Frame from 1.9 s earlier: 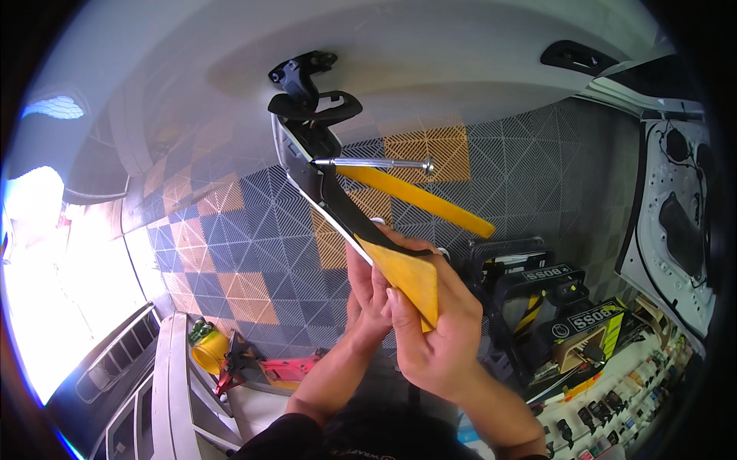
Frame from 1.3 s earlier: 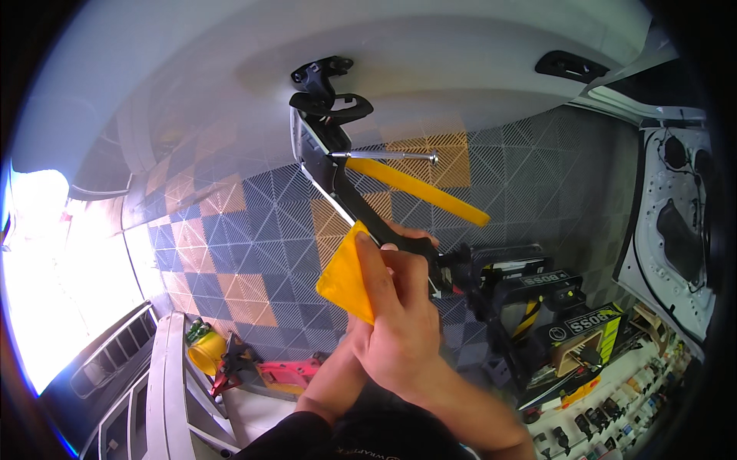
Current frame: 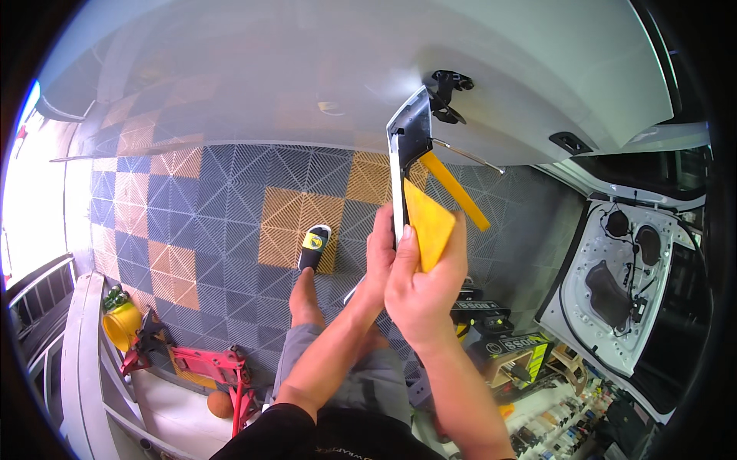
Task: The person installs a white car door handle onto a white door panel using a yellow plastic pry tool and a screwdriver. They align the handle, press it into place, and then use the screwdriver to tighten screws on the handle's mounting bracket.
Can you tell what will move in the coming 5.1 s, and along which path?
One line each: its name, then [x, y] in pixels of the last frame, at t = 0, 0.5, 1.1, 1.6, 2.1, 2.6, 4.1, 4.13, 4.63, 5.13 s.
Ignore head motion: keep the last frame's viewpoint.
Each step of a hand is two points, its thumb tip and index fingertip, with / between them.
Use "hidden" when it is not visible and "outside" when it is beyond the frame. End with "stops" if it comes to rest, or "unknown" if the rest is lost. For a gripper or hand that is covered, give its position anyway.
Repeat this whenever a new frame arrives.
white door handle cover: [396, 190] [393, 187] [389, 187] [383, 219] [393, 206] [443, 203] [455, 200] [460, 198] [436, 201] [419, 238]
black door handle bracket: [410, 167] [406, 186] [410, 178] [403, 215] [419, 205] [476, 205] [460, 181] [459, 180] [458, 170] [478, 159]
yellow plastic squeegee card: [428, 224] [404, 234] [422, 219] [527, 263] [448, 217] [502, 221] [501, 208] [500, 206] [505, 190] [515, 192]
left hand: [414, 230]/[409, 207] [407, 234]/[406, 213] [409, 225]/[414, 212] [414, 241]/[419, 229] [432, 233]/[432, 216] [461, 226]/[468, 208] [442, 144]/[425, 111] [440, 146]/[428, 115] [410, 136]/[409, 92] [381, 114]/[424, 96]
right hand: [404, 231]/[415, 208] [387, 234]/[407, 204] [407, 237]/[418, 216] [508, 283]/[529, 229] [449, 254]/[451, 196] [490, 261]/[482, 191] [514, 224]/[480, 174] [512, 223]/[478, 172] [527, 214]/[484, 165] [570, 213]/[522, 172]

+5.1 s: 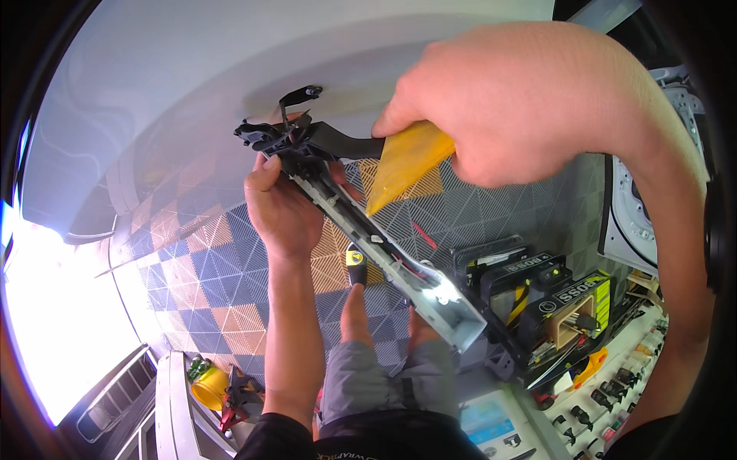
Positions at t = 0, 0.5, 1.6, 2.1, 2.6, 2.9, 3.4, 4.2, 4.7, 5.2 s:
white door handle cover: [366, 239] [371, 241] [377, 242] [342, 234] [317, 217] [338, 218] [315, 178] stops
yellow plastic squeegee card: [407, 161] [407, 161] hidden [586, 114] [569, 304] [556, 338] hidden hidden hidden hidden
long yellow pry tool: [311, 181] [311, 181] [311, 181] [311, 181] [311, 181] [311, 181] [311, 181] [319, 167] [278, 162] [370, 191]
thin metal pick tool: hidden hidden hidden hidden hidden hidden hidden [280, 173] [322, 184] [374, 200]
red pry tool: [425, 236] [425, 236] [425, 236] [425, 236] [425, 236] [425, 236] [425, 236] [429, 235] [426, 256] [444, 225]
left hand: [264, 162]/[304, 117] [266, 159]/[305, 117] [270, 163]/[308, 122] [238, 154]/[275, 120] [226, 148]/[246, 137] [284, 143]/[285, 126] [284, 189]/[285, 169] [314, 178]/[307, 171] [269, 172]/[269, 165] [367, 199]/[362, 199]
right hand: [487, 148]/[417, 132] [476, 154]/[415, 123] [488, 147]/[453, 95] [603, 136]/[618, 85] [584, 340]/[584, 339] [561, 337]/[569, 337] [470, 287]/[486, 267] [436, 246]/[440, 242] [432, 267]/[432, 263] [431, 242]/[433, 238]

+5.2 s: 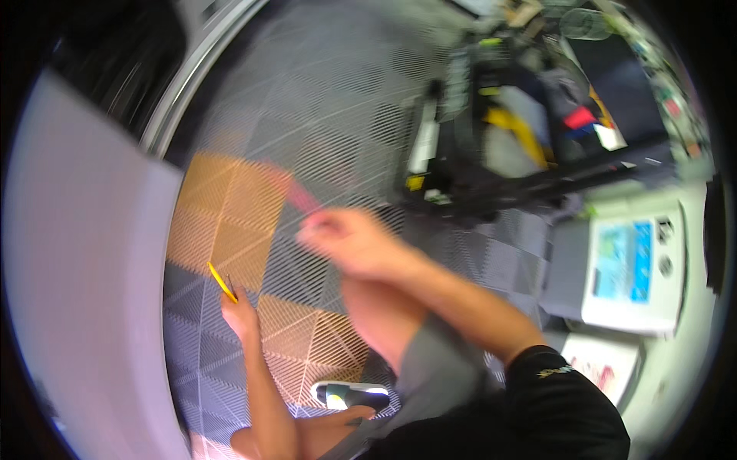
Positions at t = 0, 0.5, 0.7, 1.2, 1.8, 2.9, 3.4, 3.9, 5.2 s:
long yellow pry tool: [222, 283] hidden [636, 93] [628, 118] [650, 132] stops
red pry tool: [299, 195] hidden [627, 77] hidden hidden hidden hidden hidden hidden

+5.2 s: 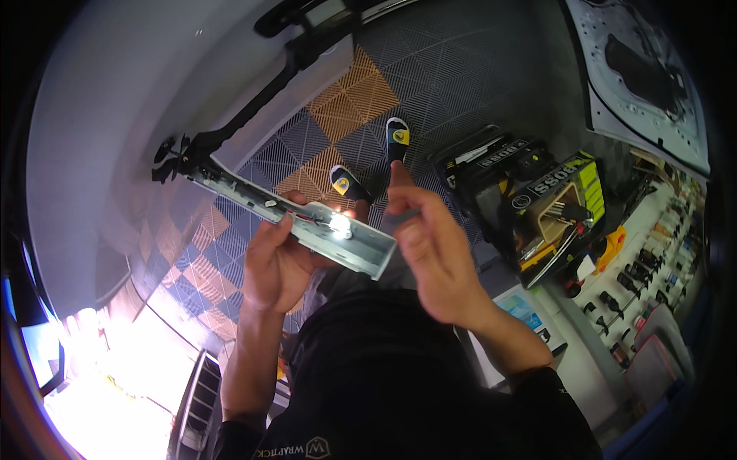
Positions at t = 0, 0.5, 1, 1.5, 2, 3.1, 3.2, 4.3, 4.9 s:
white door handle cover: [294, 219] [267, 209] [248, 193] [245, 189] [268, 206] [268, 236] [268, 238] [268, 240] [260, 234]
black and yellow screwdriver: hidden hidden [543, 231] [541, 221] [563, 265] [499, 155] [509, 147] [474, 130] [300, 215]
left hand: [278, 218]/[306, 194] [251, 210]/[276, 185] [237, 194]/[267, 171] [236, 193]/[261, 168] [254, 210]/[283, 181] [265, 243]/[318, 233] [263, 244]/[317, 236] [264, 246]/[318, 244] [272, 245]/[328, 242]
right hand: [406, 230]/[400, 202] [531, 272]/[527, 270] [541, 239]/[540, 238] [548, 222]/[538, 221] [573, 260]/[569, 258] [584, 69]/[512, 31] [612, 61]/[518, 18] unknown

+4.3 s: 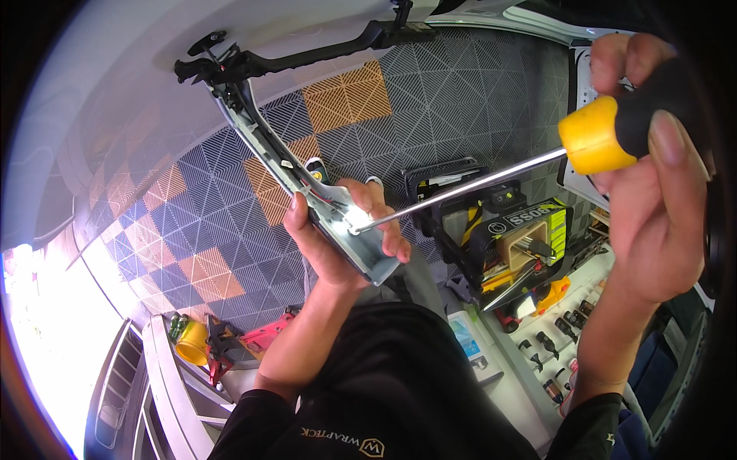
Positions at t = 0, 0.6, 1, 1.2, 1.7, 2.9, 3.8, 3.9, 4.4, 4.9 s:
white door handle cover: [302, 186] [292, 178] [291, 175] stops
black and yellow screwdriver: [593, 138] [542, 132] [543, 170] [540, 219] [536, 201] [617, 227] [652, 413] hidden [619, 386] [573, 220]
left hand: [280, 196]/[360, 205] [291, 197]/[366, 207] stops
right hand: [680, 104]/[630, 57] [648, 135]/[603, 6] unknown

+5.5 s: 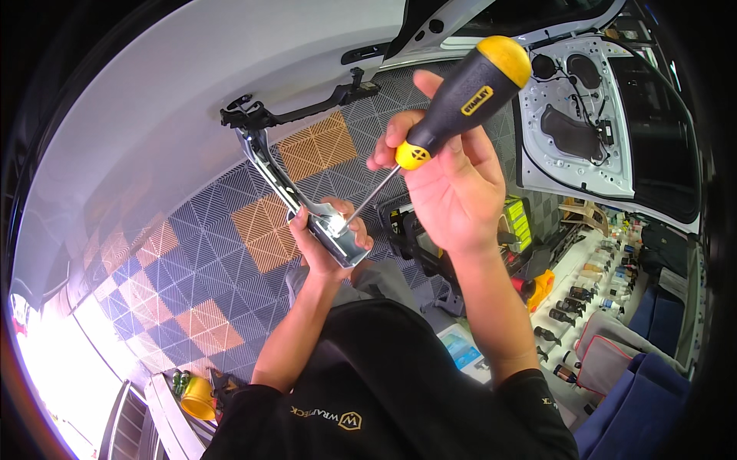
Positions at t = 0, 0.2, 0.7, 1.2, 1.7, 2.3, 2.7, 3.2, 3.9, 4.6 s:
black and yellow screwdriver: [412, 154] [429, 156] [414, 129] [402, 134] [379, 143] [417, 157] [413, 162] [400, 146] [424, 131] hidden
right hand: [473, 140]/[412, 89] [456, 169]/[427, 101] [445, 117]/[426, 77] [422, 125]/[452, 55] [458, 153]/[377, 90] [523, 55]/[448, 69] [492, 114]/[466, 78] [444, 95]/[429, 63] [457, 45]/[441, 28] [340, 238]/[336, 232]

